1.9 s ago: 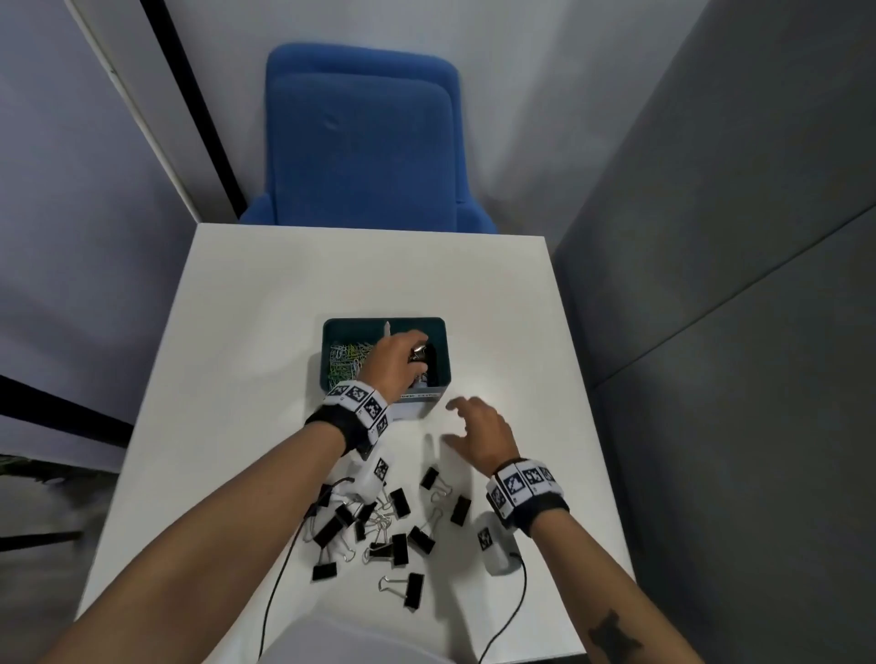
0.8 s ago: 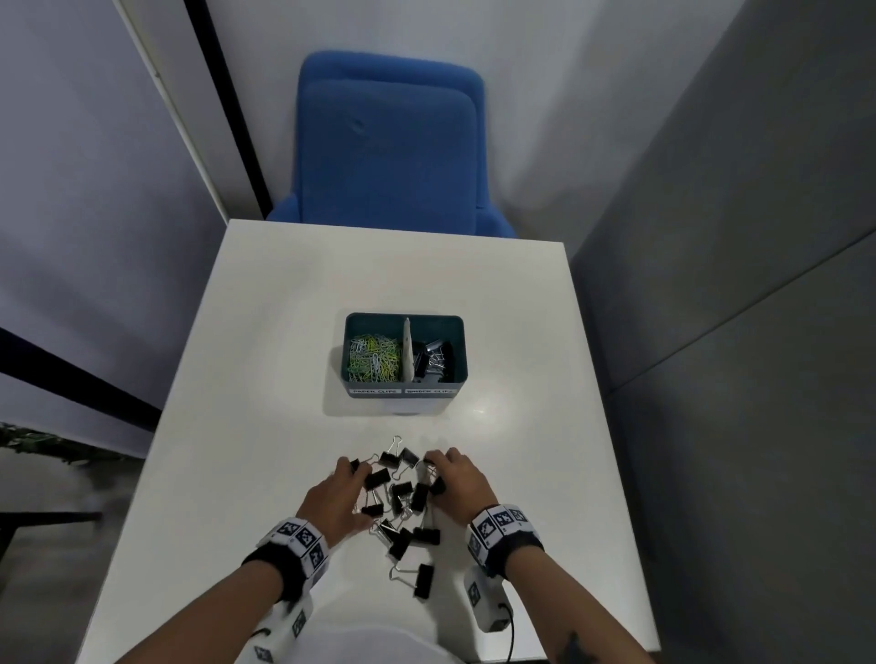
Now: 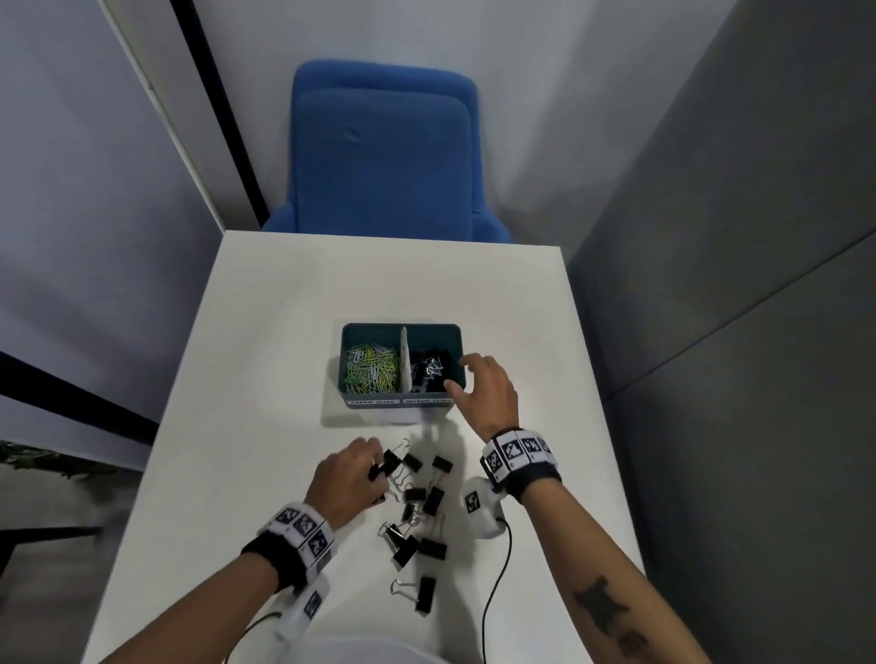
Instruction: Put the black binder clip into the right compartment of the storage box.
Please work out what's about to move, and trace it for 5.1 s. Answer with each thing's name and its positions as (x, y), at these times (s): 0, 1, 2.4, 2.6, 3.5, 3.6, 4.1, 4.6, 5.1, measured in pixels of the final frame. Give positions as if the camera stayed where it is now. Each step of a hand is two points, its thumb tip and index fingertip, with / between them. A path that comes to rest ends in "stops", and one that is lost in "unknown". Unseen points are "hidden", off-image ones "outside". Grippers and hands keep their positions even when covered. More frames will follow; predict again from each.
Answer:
black binder clip: (426, 594) (422, 561) (443, 524) (443, 524) (432, 509) (431, 508) (466, 493) stops
black binder clip: (405, 552) (405, 541) (427, 503) stops
black binder clip: (431, 549) (432, 531) (456, 493) (456, 493) (435, 500) (436, 499) (458, 498) (474, 461) hidden
black binder clip: (442, 464) (442, 464) (455, 420) (450, 364) hidden hidden hidden hidden hidden
black binder clip: (433, 501) (432, 504) (461, 473) (461, 473) (448, 473) (451, 472) (450, 457) stops
black binder clip: (375, 472) hidden (400, 466) stops
black binder clip: (379, 498) (382, 504) (382, 501) (382, 501) (382, 495) (382, 495) (382, 491) (431, 355) hidden
black binder clip: hidden (361, 475) (418, 365) hidden hidden hidden hidden hidden hidden
black binder clip: (394, 537) (396, 524) (403, 490) (403, 490) (403, 490) (403, 490) (403, 490) (403, 490) (396, 486)
black binder clip: (413, 494) (421, 488) (433, 474) stops
left hand: (383, 475)/(378, 468) (391, 546)/(390, 464) (423, 372)/(422, 359) (388, 412)/(389, 415) (385, 522)/(384, 484) (384, 520)/(382, 489) (382, 503)/(385, 488) (443, 368)/(436, 341) (393, 499)/(395, 434)
right hand: (451, 383)/(462, 364) (414, 554)/(432, 458) (448, 429)/(459, 423) (448, 366)/(458, 355) (427, 544)/(433, 480) (425, 544)/(439, 479) (456, 507)/(459, 501) (469, 472)/(463, 465) (448, 418)/(456, 398)

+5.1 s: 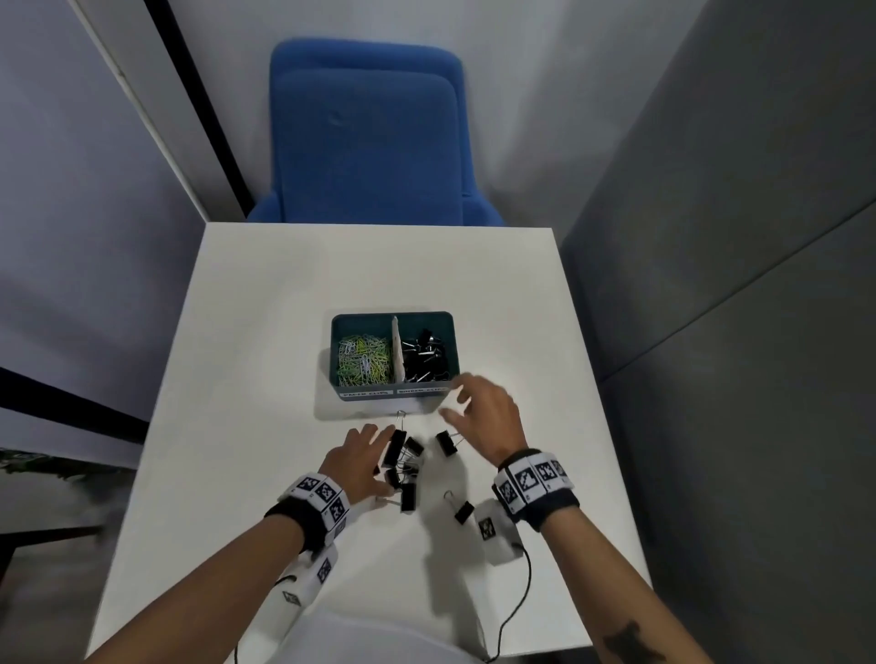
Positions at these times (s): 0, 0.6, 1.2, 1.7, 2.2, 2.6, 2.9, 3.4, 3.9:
black binder clip: (464, 512) (444, 471) (462, 457) (473, 375) hidden hidden hidden hidden hidden
black binder clip: (446, 442) (445, 437) (448, 464) (453, 466) (453, 466) (439, 483) (450, 490) (448, 372) hidden
black binder clip: (413, 446) (431, 454) (420, 466) (420, 466) (420, 466) (420, 466) (420, 466) (420, 466) hidden
black binder clip: (398, 435) (398, 435) (417, 432) stops
black binder clip: (391, 453) (410, 452) (403, 434) (421, 363) hidden hidden hidden hidden hidden
black binder clip: (391, 478) (403, 483) (409, 458) (388, 469) (370, 480) (381, 485) (404, 445) (414, 363) hidden
black binder clip: (409, 471) (409, 471) (409, 471) (409, 471) (409, 471) (409, 471) (409, 471) (409, 471) (426, 486)
left hand: (390, 490)/(390, 426) (393, 488)/(423, 455) (408, 470)/(416, 449) (426, 375)/(425, 354) (368, 507)/(371, 458) (363, 539)/(381, 511) (397, 457)/(403, 446) (415, 373)/(415, 377) (386, 471)/(424, 436)
right hand: (442, 408)/(449, 387) (439, 488)/(431, 437) (454, 474)/(454, 475) (451, 396)/(449, 388) (451, 444)/(446, 412) (456, 503)/(438, 484) (455, 499)/(454, 492) (439, 385)/(441, 361) (426, 522)/(416, 467)

